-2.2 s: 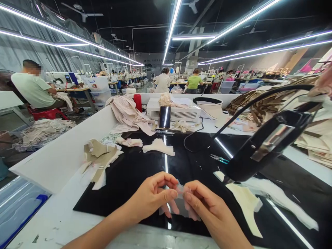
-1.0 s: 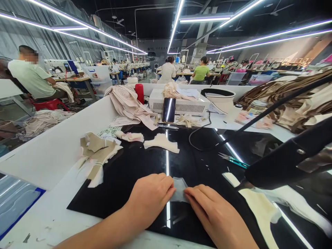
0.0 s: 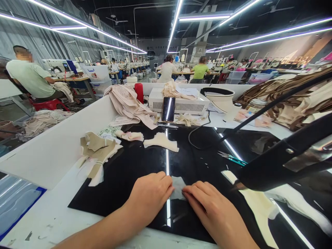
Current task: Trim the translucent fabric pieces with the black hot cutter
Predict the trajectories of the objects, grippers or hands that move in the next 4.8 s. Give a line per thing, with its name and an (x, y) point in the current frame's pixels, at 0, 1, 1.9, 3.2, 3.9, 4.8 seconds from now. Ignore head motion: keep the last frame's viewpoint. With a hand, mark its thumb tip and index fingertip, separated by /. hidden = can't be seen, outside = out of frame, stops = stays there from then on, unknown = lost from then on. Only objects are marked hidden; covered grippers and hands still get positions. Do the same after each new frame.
left hand: (169, 186)/(166, 191) (184, 197)/(184, 192) (186, 200)/(183, 195) (169, 189)/(168, 185) (181, 194)/(181, 183) (180, 196)/(180, 185)
right hand: (188, 193)/(184, 194) (188, 192)/(184, 194) (190, 193)/(183, 186) (188, 190)/(181, 183) (187, 190)/(180, 184) (188, 190)/(183, 181)

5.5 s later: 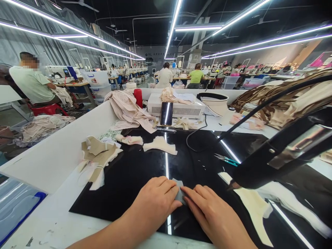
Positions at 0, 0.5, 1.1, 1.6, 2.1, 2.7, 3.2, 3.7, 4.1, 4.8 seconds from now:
translucent fabric piece: (179, 190) (183, 195) (183, 195) (183, 195) (184, 196) (184, 195) (185, 196) (184, 195) (184, 194) (182, 190)
black hot cutter: (275, 156) (275, 156) (272, 150) (230, 142) (224, 141) (222, 142) (216, 142) (209, 141) (232, 140) (277, 163)
left hand: (180, 204)/(180, 191) (181, 205)/(180, 190) (180, 207)/(179, 190) (184, 207)/(180, 191) (183, 212)/(180, 190) (185, 208)/(181, 188) (185, 208)/(180, 189) (184, 208)/(180, 189) (183, 206)/(181, 189) (178, 203)/(180, 189)
right hand: (189, 198)/(182, 189) (212, 204)/(201, 186) (259, 154)/(260, 132) (204, 151)/(213, 140) (198, 150)/(209, 140) (197, 148)/(207, 140) (192, 148)/(202, 141) (188, 146)/(197, 140) (205, 145)/(215, 136) (239, 169)/(247, 155)

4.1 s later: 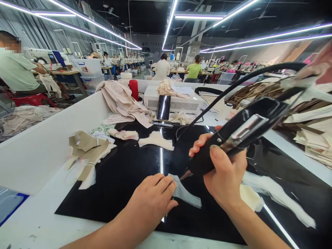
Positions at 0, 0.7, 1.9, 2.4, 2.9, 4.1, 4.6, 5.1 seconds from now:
translucent fabric piece: (179, 190) (177, 186) (170, 179) (172, 178) (171, 178) (170, 179) (172, 186) (169, 187)
black hot cutter: (236, 137) (282, 162) (288, 175) (282, 174) (288, 174) (288, 175) (288, 167) (222, 150)
left hand: (178, 201)/(176, 185) (173, 199)/(176, 184) (189, 202)/(186, 209) (193, 202)/(191, 205) (193, 204)/(187, 211) (189, 206)/(191, 207) (157, 189)/(165, 183) (153, 192)/(154, 188)
right hand: (206, 143)/(216, 132) (241, 168)/(249, 152) (240, 182)/(251, 174) (232, 180)/(251, 174) (242, 182)/(249, 170) (245, 180)/(247, 168) (248, 183)/(249, 161) (186, 163)/(196, 150)

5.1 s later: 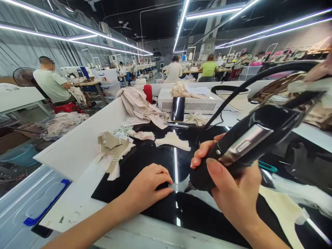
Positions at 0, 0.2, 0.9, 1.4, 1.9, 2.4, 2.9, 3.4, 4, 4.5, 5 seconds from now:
translucent fabric piece: (187, 187) (188, 190) (187, 192) (184, 192) (183, 192) (182, 194) (190, 195) (193, 199) (195, 199) (195, 201) (189, 204)
black hot cutter: (245, 145) (229, 141) (219, 146) (220, 146) (215, 145) (217, 149) (244, 147) (258, 150) (247, 150) (251, 154) (252, 166)
left hand: (171, 190)/(172, 186) (171, 192)/(173, 180) (171, 193)/(171, 191) (167, 197)/(171, 194) (167, 198)/(171, 194) (164, 191)/(169, 190) (167, 200)/(173, 198) (179, 212)/(190, 188) (189, 231)/(194, 186) stops
right hand: (206, 158)/(216, 147) (195, 153)/(207, 141) (187, 156)/(199, 148) (188, 157)/(199, 151) (183, 155)/(194, 150) (187, 160)/(196, 146) (207, 156)/(218, 141) (218, 159)/(231, 142) (212, 158)/(223, 141) (216, 163)/(224, 147) (216, 177)/(219, 156)

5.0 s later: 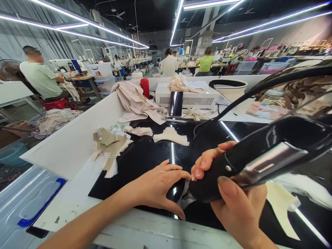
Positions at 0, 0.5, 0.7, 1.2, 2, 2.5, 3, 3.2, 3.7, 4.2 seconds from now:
translucent fabric piece: (188, 198) (189, 186) (187, 185) (181, 176) (184, 186) (184, 187) (184, 187) (184, 188) (185, 186) (189, 182)
black hot cutter: (257, 159) (269, 151) (277, 145) (257, 140) (252, 140) (258, 143) (257, 145) (268, 150) (276, 159) (284, 139)
left hand: (189, 225)/(195, 180) (184, 214)/(184, 196) (175, 195)/(174, 194) (175, 173)/(180, 164) (193, 213)/(191, 178) (193, 213)/(192, 177) (193, 214)/(191, 178) (193, 214)/(192, 175) (193, 214)/(193, 175) (188, 191)/(192, 194)
right hand: (219, 172)/(221, 150) (226, 161)/(230, 142) (240, 154)/(248, 137) (220, 146)/(231, 132) (214, 145)/(226, 134) (219, 152)/(229, 138) (218, 154)/(228, 141) (225, 158)/(233, 142) (230, 168)/(238, 148) (241, 143)/(258, 132)

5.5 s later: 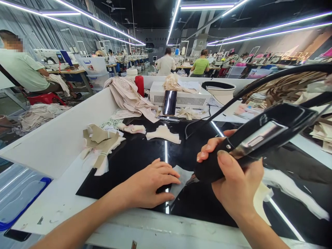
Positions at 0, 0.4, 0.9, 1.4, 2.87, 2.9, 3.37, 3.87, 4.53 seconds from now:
translucent fabric piece: (180, 178) (179, 179) (178, 180) (180, 180) (178, 185) (178, 185) (179, 184) (182, 182) (175, 182)
black hot cutter: (250, 142) (248, 148) (250, 159) (259, 156) (262, 146) (261, 146) (273, 144) (285, 143) (277, 139)
left hand: (173, 201)/(183, 189) (174, 205)/(183, 188) (173, 207)/(181, 189) (172, 210)/(183, 190) (182, 207)/(189, 183) (182, 207)/(189, 183) (181, 207)/(187, 183) (180, 205)/(188, 184) (171, 176)/(176, 167)
right hand: (216, 147)/(227, 135) (210, 155)/(219, 140) (208, 169)/(215, 149) (225, 166)/(228, 145) (223, 149)/(235, 136) (223, 149)/(235, 136) (230, 146)/(243, 136) (238, 141)/(253, 134) (238, 143)/(247, 134)

